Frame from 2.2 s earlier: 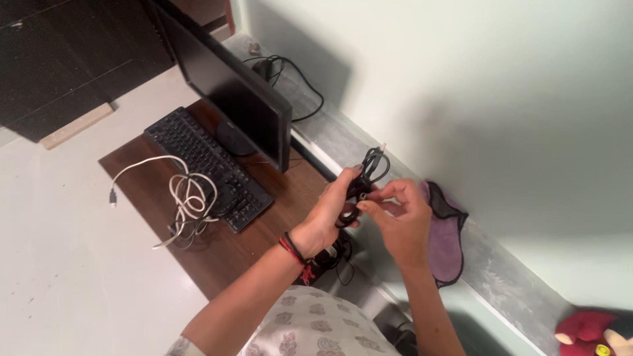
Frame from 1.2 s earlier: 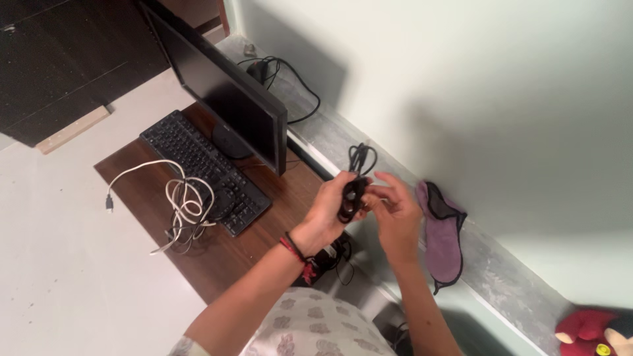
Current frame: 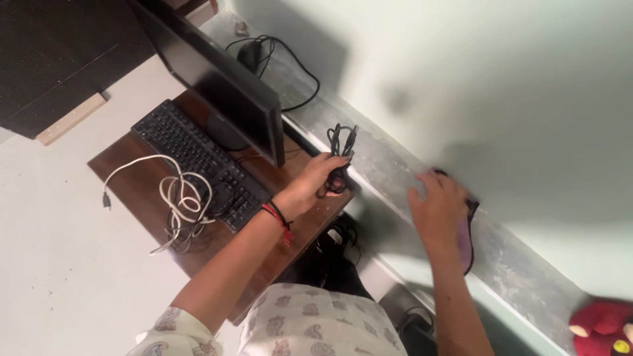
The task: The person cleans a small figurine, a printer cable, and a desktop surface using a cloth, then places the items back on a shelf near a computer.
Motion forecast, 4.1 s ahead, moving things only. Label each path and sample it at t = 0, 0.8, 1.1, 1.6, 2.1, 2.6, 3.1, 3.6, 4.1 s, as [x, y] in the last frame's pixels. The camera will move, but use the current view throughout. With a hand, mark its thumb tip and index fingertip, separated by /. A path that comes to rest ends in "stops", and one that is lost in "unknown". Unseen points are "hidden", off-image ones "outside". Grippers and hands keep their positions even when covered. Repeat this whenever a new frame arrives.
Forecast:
coiled black cable: [339, 161] [328, 103] [330, 97] [316, 84] stops
purple cloth with black trim: [463, 227] [441, 193] [394, 152] [410, 178] [465, 225] [538, 255] [582, 315] [550, 269] [580, 324]
Mickey Mouse plush pen holder: [605, 327] [605, 327] [605, 327] [605, 327] [605, 327] [605, 327] outside outside outside
yellow and black highlighter: [621, 346] [621, 346] [621, 346] [621, 346] [621, 346] [621, 346] [621, 346] outside outside
small metal stapler: hidden hidden hidden hidden [615, 334] [615, 334] [615, 334] [632, 319] [632, 308]
left hand: [343, 159]/[342, 166] [335, 112]/[324, 92] [335, 108]/[329, 84] [375, 158]/[387, 152] [437, 207]/[443, 208] [540, 235]/[545, 233] outside outside outside
right hand: [414, 187]/[420, 174] [435, 196]/[435, 171] [384, 161]/[370, 136] [390, 184]/[395, 161] [447, 222]/[458, 202] [510, 248]/[525, 232] [546, 294]/[549, 270] [530, 293]/[531, 279] [545, 294]/[546, 272]

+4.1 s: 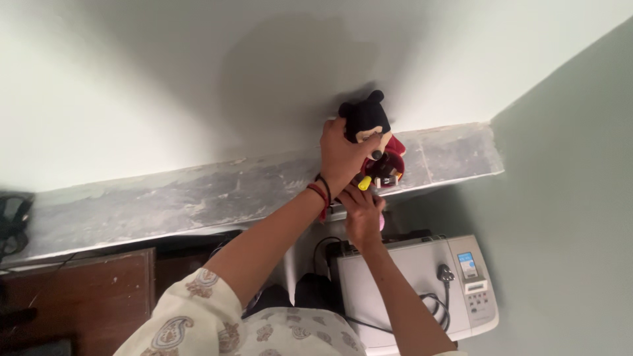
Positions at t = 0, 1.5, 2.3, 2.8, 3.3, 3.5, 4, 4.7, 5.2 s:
purple cloth with black trim: [378, 218] [400, 190] [450, 206] [401, 251] [302, 274] [314, 246] [292, 251] stops
Mickey Mouse plush pen holder: [373, 142] [243, 176] [237, 178] [248, 184] [231, 202] [231, 202] [231, 220] [143, 251] [149, 233]
yellow and black highlighter: [365, 183] [239, 214] [234, 212] [245, 221] [229, 239] [229, 239] [221, 262] [115, 237] [103, 220]
small metal stapler: [386, 180] [264, 207] [259, 205] [271, 213] [254, 231] [254, 231] [250, 252] hidden hidden
left hand: [378, 136]/[359, 123] [240, 168]/[220, 159] [237, 171]/[218, 161] [238, 177]/[210, 165] [205, 222]/[204, 217] [186, 228]/[184, 222] [135, 238]/[140, 229] [140, 250]/[138, 230] [124, 221]/[140, 230]
right hand: [353, 209]/[337, 194] [405, 170]/[396, 158] [463, 192]/[477, 178] [423, 218]/[420, 214] [363, 218]/[343, 205] [355, 191]/[340, 175] [259, 248]/[273, 207] [198, 230]/[195, 217] [203, 190]/[197, 210]

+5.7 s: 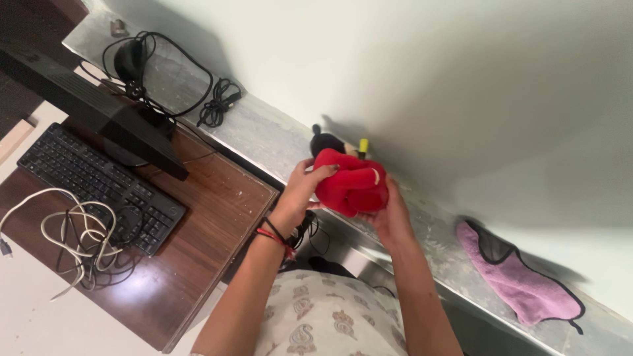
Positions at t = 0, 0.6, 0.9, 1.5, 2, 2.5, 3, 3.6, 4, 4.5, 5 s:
Mickey Mouse plush pen holder: [347, 176] [340, 176] [341, 184] [310, 186] [301, 168] [300, 150] [309, 148] [307, 130] [306, 140] [303, 137] [310, 124]
yellow and black highlighter: [363, 149] [374, 156] [375, 166] [386, 182] [380, 187] stops
yellow sticky note pad: hidden hidden hidden [380, 202] [395, 191] [402, 206] stops
left hand: [332, 167]/[318, 162] [335, 175]/[318, 155] [332, 199]/[328, 156] [293, 206]/[298, 158] [287, 168]/[287, 158] [278, 123]/[265, 128] [255, 137]/[270, 131] [263, 147]/[276, 139] [263, 151]/[274, 142] [291, 146]/[290, 140] [291, 150]/[289, 149]
right hand: [391, 177]/[367, 177] [380, 180]/[368, 173] [372, 177]/[367, 175] [386, 179]/[399, 176] [388, 190]/[402, 174] [307, 188]/[328, 129] [321, 176]/[346, 134] [323, 162]/[345, 123] [324, 167]/[339, 140] [313, 161]/[340, 133] [326, 154]/[344, 127]

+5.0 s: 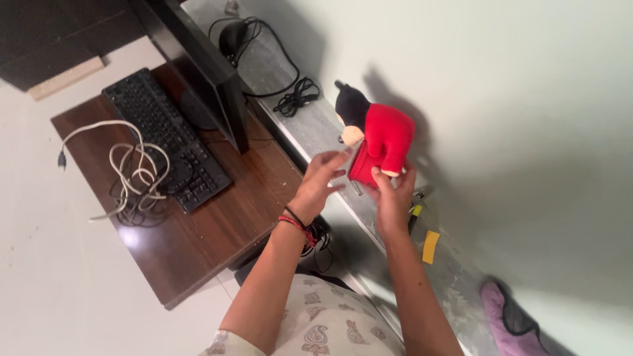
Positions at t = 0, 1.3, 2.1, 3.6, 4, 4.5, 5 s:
purple cloth with black trim: [509, 321] [507, 338] [501, 333] [351, 233] [375, 210] [277, 233] [317, 231]
Mickey Mouse plush pen holder: [378, 136] [358, 165] [364, 180] [321, 162] [324, 162] [327, 171] [327, 175]
left hand: [345, 155]/[338, 156] [360, 186]/[355, 169] [361, 204]/[351, 172] [314, 193]/[309, 163] [316, 190]/[306, 150] [319, 205]/[311, 172] [313, 205]/[317, 171]
right hand: [376, 169]/[395, 154] [470, 287]/[476, 277] [545, 315]/[534, 313] [423, 169]/[414, 177] [463, 175]/[445, 160] [327, 173]/[342, 164] [358, 169]/[370, 168]

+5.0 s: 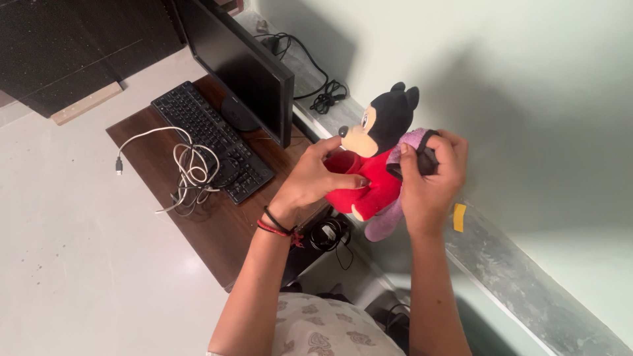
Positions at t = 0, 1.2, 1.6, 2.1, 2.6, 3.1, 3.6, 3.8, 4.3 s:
purple cloth with black trim: [404, 178] [407, 174] [380, 238] [402, 212] [391, 189] [406, 184] [387, 211] [390, 203] [401, 204]
Mickey Mouse plush pen holder: [372, 155] [372, 173] [383, 175] [386, 153] [366, 141] [381, 153] [374, 155] stops
left hand: [361, 184]/[361, 154] [352, 193]/[362, 160] [360, 198]/[370, 161] [366, 155]/[377, 157] [374, 154]/[364, 141] [386, 186]/[369, 149] [375, 184]/[357, 153] [372, 184]/[357, 151] [370, 185]/[354, 148]
right hand: [404, 146]/[416, 144] [418, 158]/[412, 152] [430, 162]/[403, 155] [420, 157]/[421, 148] [397, 165]/[392, 148] [418, 137]/[414, 121] [388, 174]/[373, 164] [406, 159]/[401, 145] [404, 167]/[386, 153]

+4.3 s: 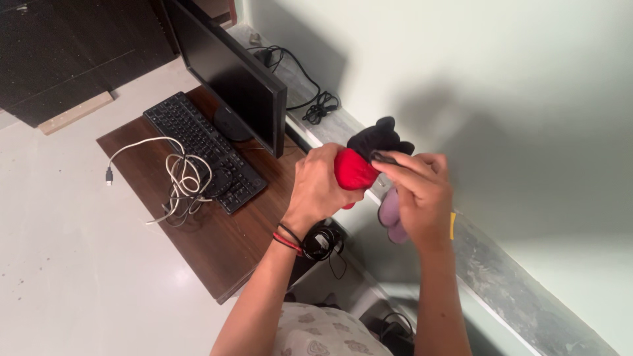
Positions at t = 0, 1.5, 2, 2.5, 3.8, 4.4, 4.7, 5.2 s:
purple cloth with black trim: [393, 210] [402, 211] [393, 209] [406, 200] [396, 239] [397, 253] [405, 246] [395, 256]
Mickey Mouse plush pen holder: [364, 161] [370, 172] [363, 176] [357, 176] [354, 193] [348, 202] [350, 194] [356, 182]
left hand: [363, 192]/[347, 156] [361, 190]/[363, 162] [373, 179]/[363, 147] [356, 147]/[349, 146] [339, 155]/[353, 165] [327, 154]/[352, 162] [327, 151]/[349, 158] [336, 145]/[349, 140]
right hand: [395, 174]/[378, 160] [406, 178]/[407, 159] [396, 169]/[396, 155] [425, 162]/[443, 140] [390, 182]/[381, 172] [388, 180]/[381, 170] [404, 190]/[398, 183] [369, 216]/[373, 210]

